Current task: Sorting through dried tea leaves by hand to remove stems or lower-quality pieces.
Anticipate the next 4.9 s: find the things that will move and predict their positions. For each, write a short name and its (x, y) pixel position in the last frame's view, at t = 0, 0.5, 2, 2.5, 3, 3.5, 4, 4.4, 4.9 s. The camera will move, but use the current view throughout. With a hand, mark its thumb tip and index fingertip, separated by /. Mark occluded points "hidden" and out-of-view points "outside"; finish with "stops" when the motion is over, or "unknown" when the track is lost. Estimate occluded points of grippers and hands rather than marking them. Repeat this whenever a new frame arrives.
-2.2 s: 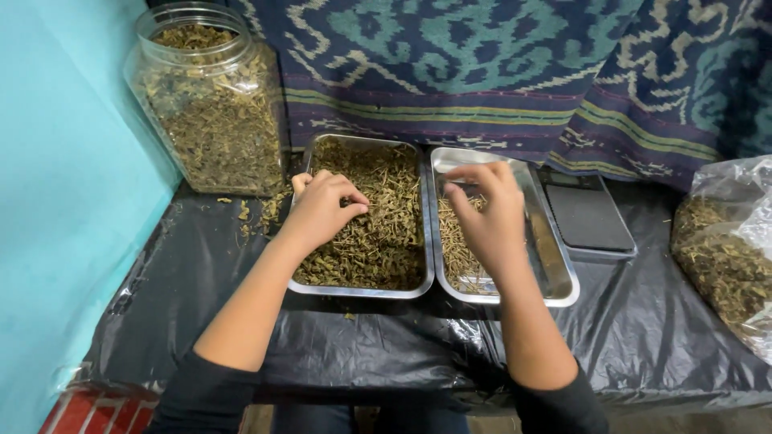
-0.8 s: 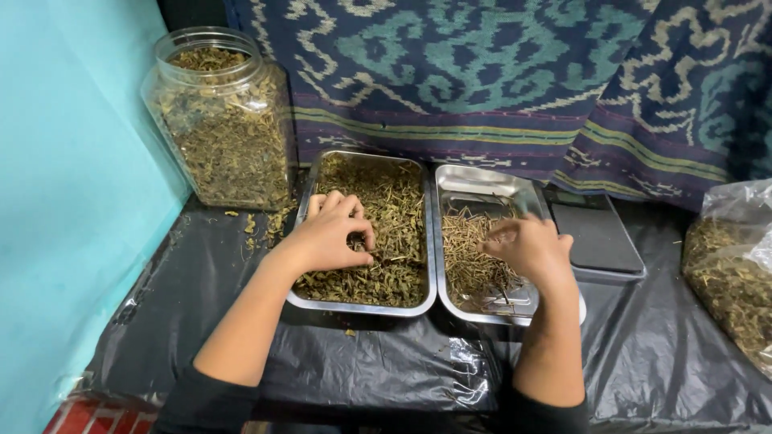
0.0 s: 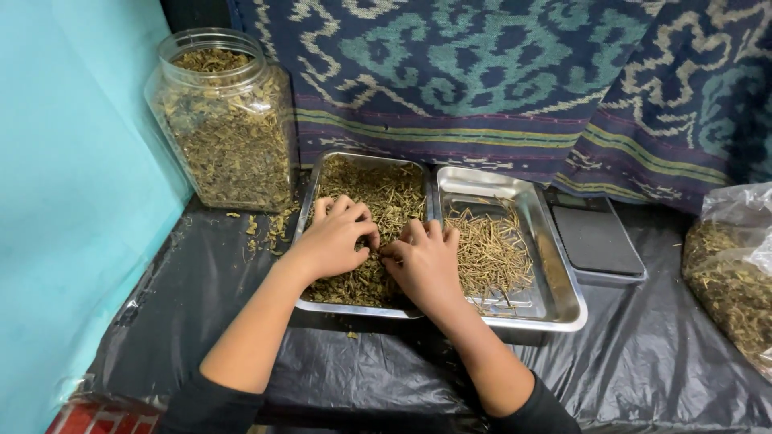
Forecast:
left hand: (368, 251)/(368, 250) (369, 245)/(374, 241) (378, 234)/(372, 237) (377, 230)/(379, 229) (395, 246)/(398, 223) (374, 236)/(378, 235) (397, 239)/(397, 238) (404, 239)/(406, 235) (370, 243)/(364, 246)
right hand: (387, 265)/(392, 257) (403, 236)/(405, 239) (404, 250)/(406, 243) (444, 231)/(440, 230) (410, 245)/(412, 239) (464, 237)/(492, 203) (410, 244)/(412, 233) (400, 252)/(401, 244) (492, 236)/(493, 219)

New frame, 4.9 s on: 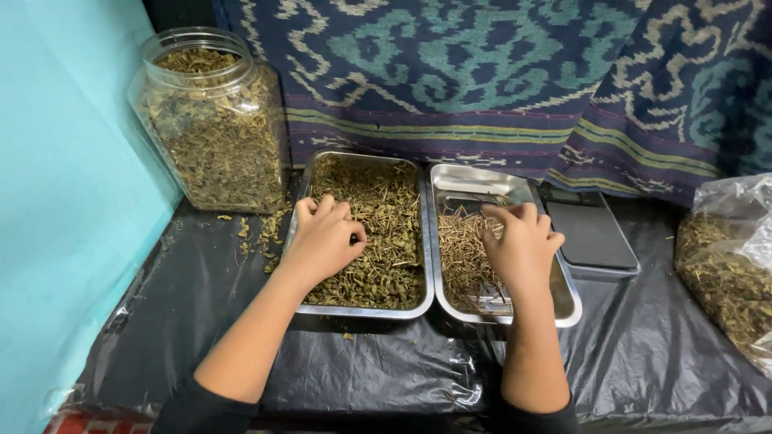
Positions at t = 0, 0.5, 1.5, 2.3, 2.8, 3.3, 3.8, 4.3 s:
left hand: (363, 244)/(357, 247) (385, 246)/(374, 247) (376, 240)/(373, 239) (361, 242)/(354, 242) (384, 245)/(380, 243) (349, 273)/(349, 273) (374, 246)/(369, 246) (349, 265)/(352, 268)
right hand: (485, 234)/(486, 217) (393, 252)/(391, 240) (404, 242)/(408, 230) (410, 240)/(406, 232) (396, 252)/(401, 251) (466, 213)/(482, 224) (381, 259)/(381, 251) (471, 224)/(482, 219)

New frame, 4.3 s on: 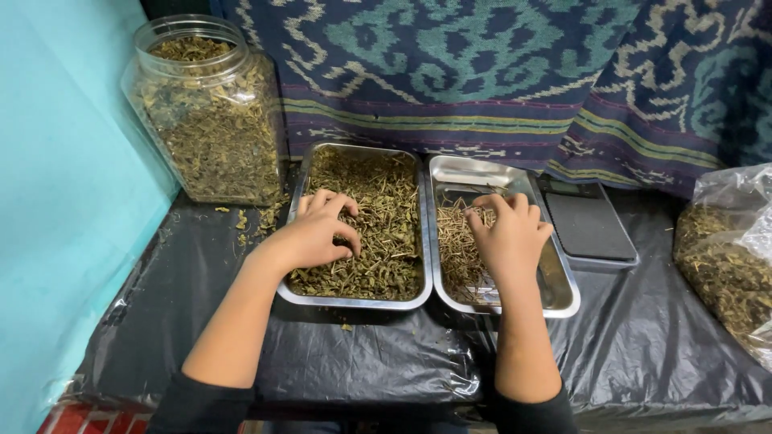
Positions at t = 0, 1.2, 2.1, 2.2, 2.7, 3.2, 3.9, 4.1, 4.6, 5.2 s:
left hand: (347, 256)/(350, 259) (357, 222)/(364, 214) (381, 224)/(379, 220) (383, 225)/(381, 223) (356, 226)/(372, 225) (370, 213)/(367, 213) (384, 224)/(385, 221) (391, 231)/(391, 225) (363, 220)/(370, 214) (371, 215)/(375, 212)
right hand: (470, 215)/(481, 210) (459, 223)/(469, 195) (395, 234)/(395, 226) (395, 234)/(396, 229) (413, 221)/(416, 224) (427, 214)/(424, 217) (396, 236)/(397, 227) (389, 242)/(388, 235) (454, 207)/(478, 183) (441, 211)/(452, 188)

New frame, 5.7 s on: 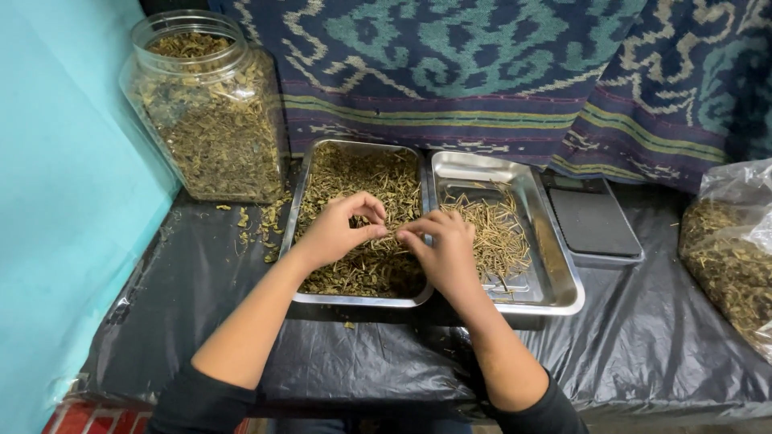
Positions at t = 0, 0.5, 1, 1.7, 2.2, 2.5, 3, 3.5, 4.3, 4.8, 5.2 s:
thin dried tea stem: hidden hidden hidden hidden hidden (385, 239) (377, 220) (381, 216) hidden hidden hidden
left hand: (387, 231)/(388, 218) (384, 230)/(388, 212) (394, 236)/(392, 216) (367, 226)/(367, 230) (372, 244)/(368, 241) (379, 238)/(376, 235) (376, 220)/(373, 223) (379, 214)/(378, 217) (382, 230)/(385, 223) (380, 245)/(373, 245) (381, 236)/(375, 233)
right hand: (399, 236)/(400, 234) (444, 205)/(456, 193) (386, 242)/(387, 230) (478, 201)/(487, 177) (469, 199)/(475, 180) (402, 237)/(400, 224) (393, 263)/(394, 251) (460, 216)/(470, 222) (449, 209)/(453, 205) (511, 205)/(522, 184) (430, 224)/(425, 210)

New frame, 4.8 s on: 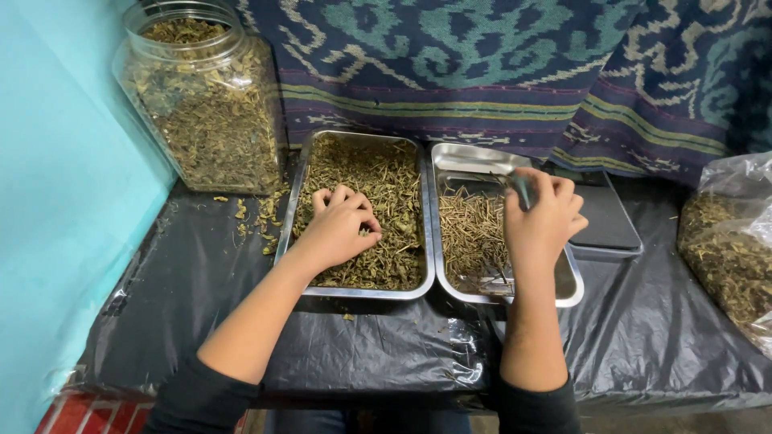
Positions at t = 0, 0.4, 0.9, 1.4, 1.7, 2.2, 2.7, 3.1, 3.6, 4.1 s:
long pale tea stem: hidden hidden hidden hidden hidden (400, 230) (407, 215) hidden hidden hidden
left hand: (378, 237)/(372, 237) (380, 229)/(374, 226) (394, 231)/(390, 222) (400, 255)/(393, 255) (405, 236)/(399, 239) (392, 224)/(382, 226) (388, 218)/(381, 217) (377, 220)/(387, 207) (373, 213)/(374, 213) (388, 223)/(392, 216)
right hand: (511, 197)/(523, 177) (430, 217)/(425, 202) (449, 201)/(451, 206) (474, 199)/(496, 183) (420, 229)/(424, 216) (410, 234)/(411, 235) (422, 213)/(422, 216) (502, 198)/(544, 167) (477, 200)/(494, 175) (474, 200)/(489, 176)

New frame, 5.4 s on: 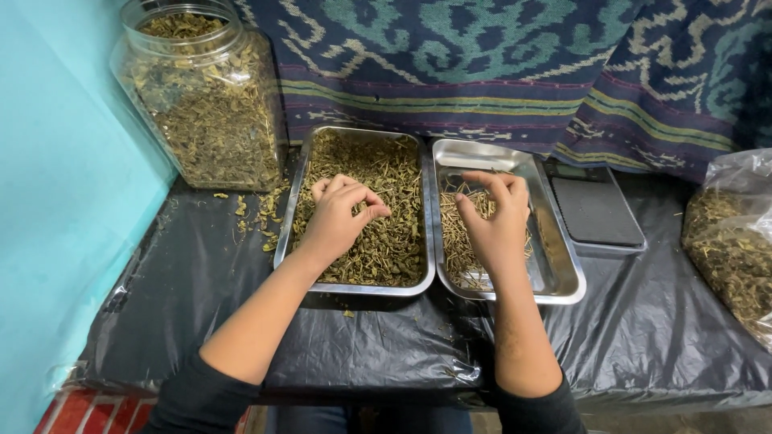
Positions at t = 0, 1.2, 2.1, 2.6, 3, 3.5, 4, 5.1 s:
left hand: (390, 211)/(380, 208) (390, 253)/(383, 250) (353, 188)/(353, 187) (360, 209)/(358, 210) (378, 210)/(378, 207) (378, 212)/(378, 212) (367, 219)/(364, 219) (374, 215)/(371, 211)
right hand: (458, 199)/(464, 177) (422, 219)/(418, 198) (488, 187)/(509, 191) (463, 195)/(479, 180) (430, 206)/(435, 195) (443, 206)/(448, 212) (460, 203)/(469, 194) (465, 202)/(466, 200)

